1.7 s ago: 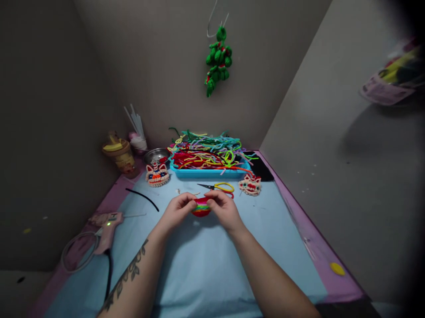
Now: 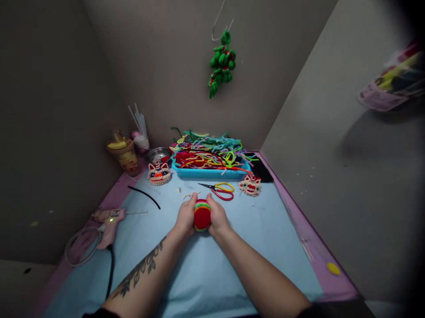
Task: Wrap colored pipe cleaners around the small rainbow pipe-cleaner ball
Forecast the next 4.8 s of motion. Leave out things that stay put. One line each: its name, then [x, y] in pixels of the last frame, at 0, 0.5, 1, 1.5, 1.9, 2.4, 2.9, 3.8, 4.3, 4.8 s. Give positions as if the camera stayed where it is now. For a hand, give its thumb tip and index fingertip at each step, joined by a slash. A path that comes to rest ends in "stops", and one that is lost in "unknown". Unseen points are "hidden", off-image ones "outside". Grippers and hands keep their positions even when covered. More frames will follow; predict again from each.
red and rainbow pipe-cleaner ball: [202, 216] [208, 206] [198, 201] [204, 216] [204, 216] [202, 206] [200, 211] [199, 207] stops
left hand: [199, 193]/[202, 205] [214, 212]/[209, 192] [203, 199]/[201, 189] [209, 205]/[214, 205] [209, 205]/[213, 205] [193, 191]/[199, 188] [191, 189]/[207, 198] [192, 197]/[197, 187] [210, 214]/[205, 187] [206, 211]/[205, 193]
right hand: [209, 191]/[204, 204] [221, 187]/[212, 195] [207, 196]/[201, 203] [207, 205]/[209, 187] [206, 204]/[212, 186] [208, 200]/[209, 190] [202, 206]/[207, 188] [201, 202]/[204, 195] [209, 200]/[210, 187] [202, 201]/[205, 207]

